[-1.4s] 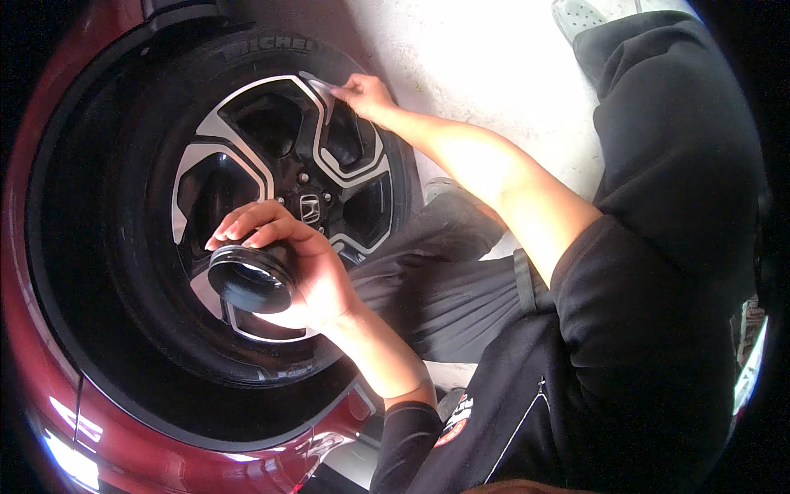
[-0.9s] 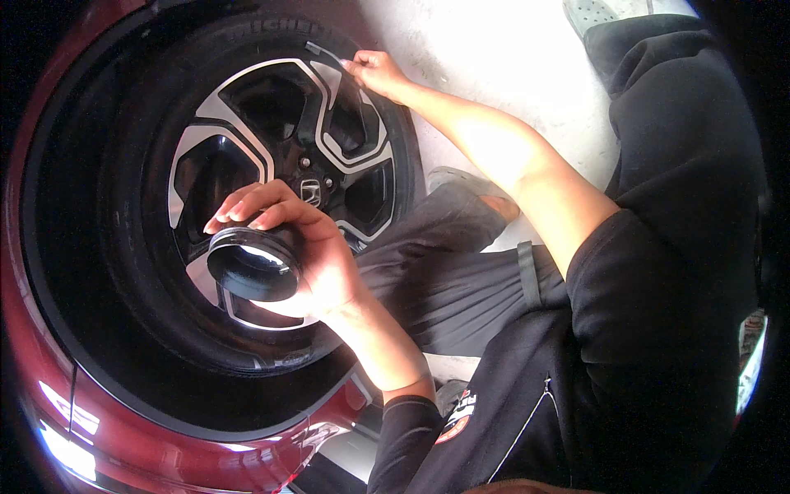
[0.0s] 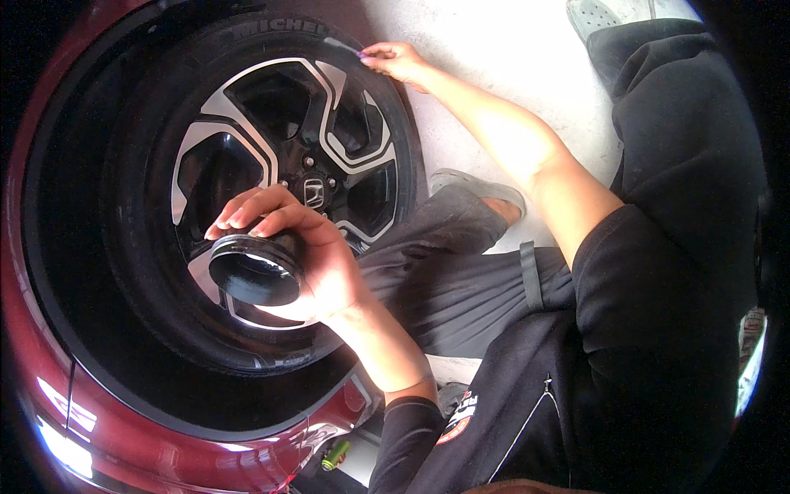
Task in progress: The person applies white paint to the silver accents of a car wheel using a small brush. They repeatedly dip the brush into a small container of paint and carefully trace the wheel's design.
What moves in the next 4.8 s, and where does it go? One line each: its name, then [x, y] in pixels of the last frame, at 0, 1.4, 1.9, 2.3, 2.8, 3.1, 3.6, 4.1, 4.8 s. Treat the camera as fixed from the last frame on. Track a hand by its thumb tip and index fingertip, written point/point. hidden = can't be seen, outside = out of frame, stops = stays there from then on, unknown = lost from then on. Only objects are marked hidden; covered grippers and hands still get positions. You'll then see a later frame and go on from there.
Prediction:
round black jar: [257, 267] [258, 265] [260, 253] [261, 243] [258, 251] [247, 279] [247, 276] [253, 253] [250, 260]
purple and white toothbrush: [362, 54] [335, 60] [367, 59] [366, 60] [335, 66] [248, 91] [261, 96] [276, 93] [256, 101]
right hand: [358, 63]/[356, 59] [334, 62]/[331, 53] [362, 58]/[363, 50] [358, 58]/[357, 50] [325, 68]/[323, 69] [259, 99]/[261, 100] [267, 101]/[266, 110] [275, 96]/[272, 110] [262, 100]/[261, 116]

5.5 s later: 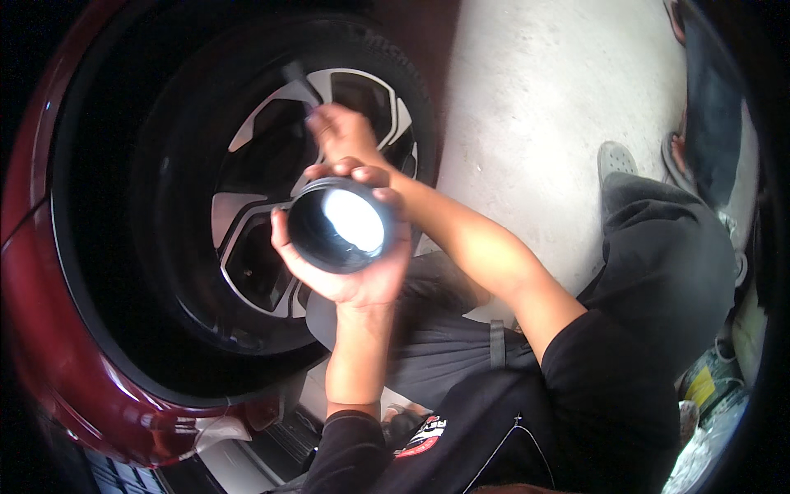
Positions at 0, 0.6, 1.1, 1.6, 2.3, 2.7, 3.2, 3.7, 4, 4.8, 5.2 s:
round black jar: [341, 225] [368, 228] [384, 219] [400, 227] [320, 239] [300, 250] [272, 252] [271, 246] [276, 251] [267, 263] [242, 305]
purple and white toothbrush: [311, 109] [314, 103] [266, 145] [332, 84] [314, 62] outside [211, 143] [294, 293] [310, 283] [260, 279] [445, 14]
left hand: [268, 219]/[305, 178] [305, 211]/[352, 170] [320, 202]/[370, 170] [324, 202]/[382, 172] [266, 240]/[281, 183] [255, 246]/[277, 188] [223, 256]/[225, 201] [219, 262]/[223, 195] [221, 269]/[231, 198] [228, 275]/[247, 214] [207, 313]/[207, 266]
right hand: [315, 117]/[314, 119] [305, 112]/[304, 122] [277, 147]/[279, 145] [316, 102]/[314, 114] [311, 73]/[307, 62] outside [188, 195]/[236, 103] [354, 301]/[279, 299] [385, 297]/[296, 290] [298, 291]/[272, 262] [442, 2]/[438, 12]

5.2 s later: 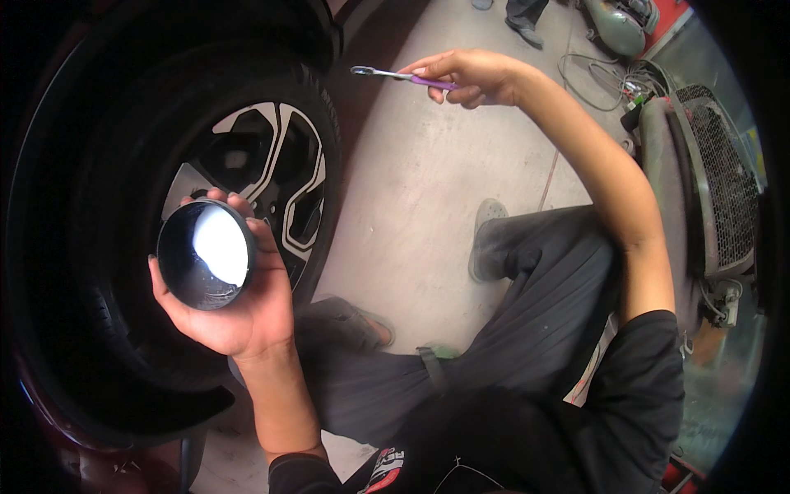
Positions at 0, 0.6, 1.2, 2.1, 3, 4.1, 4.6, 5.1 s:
round black jar: [206, 254] [206, 230] [239, 179] [265, 168] [248, 182] [266, 182] [269, 180] [279, 179]
purple and white toothbrush: [413, 79] [386, 164] [338, 187] [327, 187] [333, 166] [332, 161] [334, 169] [342, 155]
left hand: [156, 260]/[190, 195] [174, 217]/[203, 173] [220, 150]/[244, 132] [254, 137]/[270, 125] [234, 150]/[257, 137] [254, 151]/[271, 140] [251, 154]/[274, 139] [267, 157]/[276, 139]
right hand: [419, 70]/[406, 77] [381, 164]/[380, 169] [338, 187]/[334, 186] [330, 184]/[328, 178] [333, 172]/[330, 167] [333, 163]/[331, 159] [333, 167]/[330, 161] [337, 161]/[332, 158]

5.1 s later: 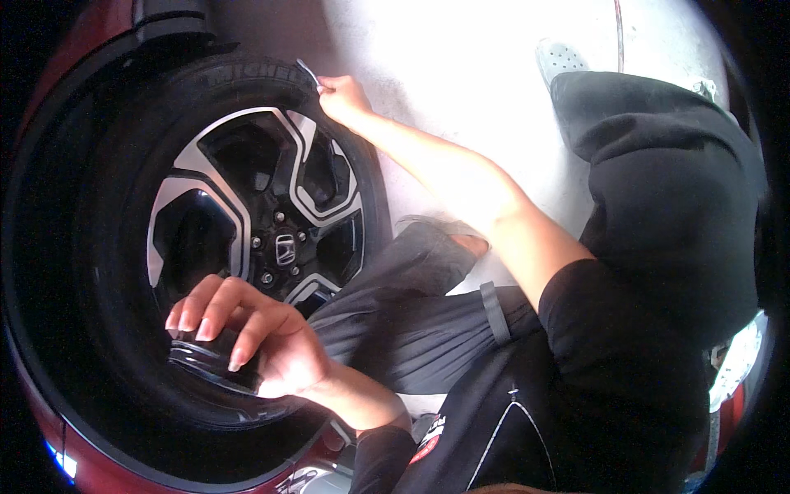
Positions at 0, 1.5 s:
purple and white toothbrush: [320, 86] [344, 131]
left hand: [189, 358]/[178, 325] [198, 348]/[188, 310]
right hand: [318, 98]/[312, 96] [342, 128]/[341, 117]

